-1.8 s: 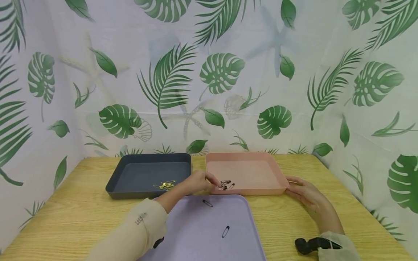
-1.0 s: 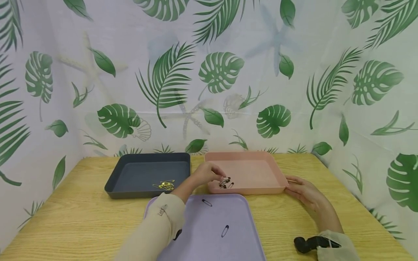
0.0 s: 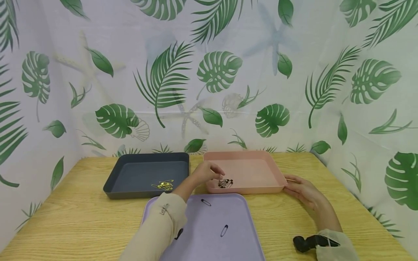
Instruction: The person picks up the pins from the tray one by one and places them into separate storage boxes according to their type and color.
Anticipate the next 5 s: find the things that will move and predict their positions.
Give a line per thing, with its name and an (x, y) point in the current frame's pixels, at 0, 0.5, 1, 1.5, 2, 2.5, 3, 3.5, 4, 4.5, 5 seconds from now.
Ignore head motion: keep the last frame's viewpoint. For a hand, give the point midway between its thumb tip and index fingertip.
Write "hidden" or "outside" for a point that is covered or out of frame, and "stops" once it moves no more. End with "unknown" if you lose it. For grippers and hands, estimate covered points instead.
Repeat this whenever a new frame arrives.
black safety pin: (206, 202) (206, 202) (206, 202) (208, 204) (210, 209) (209, 209) (210, 208) (213, 200) (218, 186) (222, 180) (225, 177)
left hand: (228, 172) (224, 178) (216, 195) (212, 200) (215, 202) (214, 200) (215, 201) (217, 194) (222, 182) (225, 175) (228, 172)

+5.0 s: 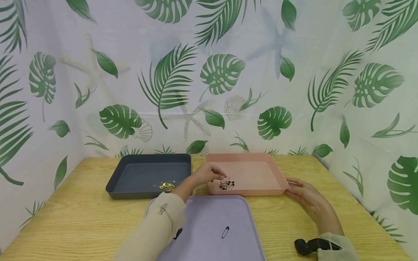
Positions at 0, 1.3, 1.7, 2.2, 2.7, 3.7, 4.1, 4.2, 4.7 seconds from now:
black safety pin: (225, 233) (225, 233) (225, 233) (225, 233) (225, 233) (228, 232) (228, 232) (229, 231) (229, 211)
left hand: (230, 173) (231, 173) (232, 186) (232, 212) (232, 222) (231, 221) (231, 221) (231, 220) (229, 203)

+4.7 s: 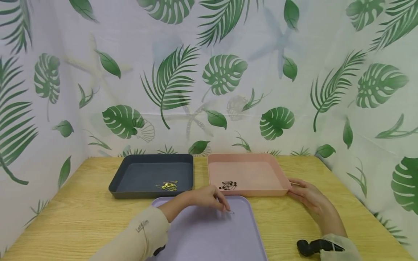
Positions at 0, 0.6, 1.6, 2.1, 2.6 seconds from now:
black safety pin: (231, 212) (232, 196) (228, 178) (231, 174) (232, 174)
left hand: (231, 203) (233, 189) (231, 173) (235, 170) (236, 171)

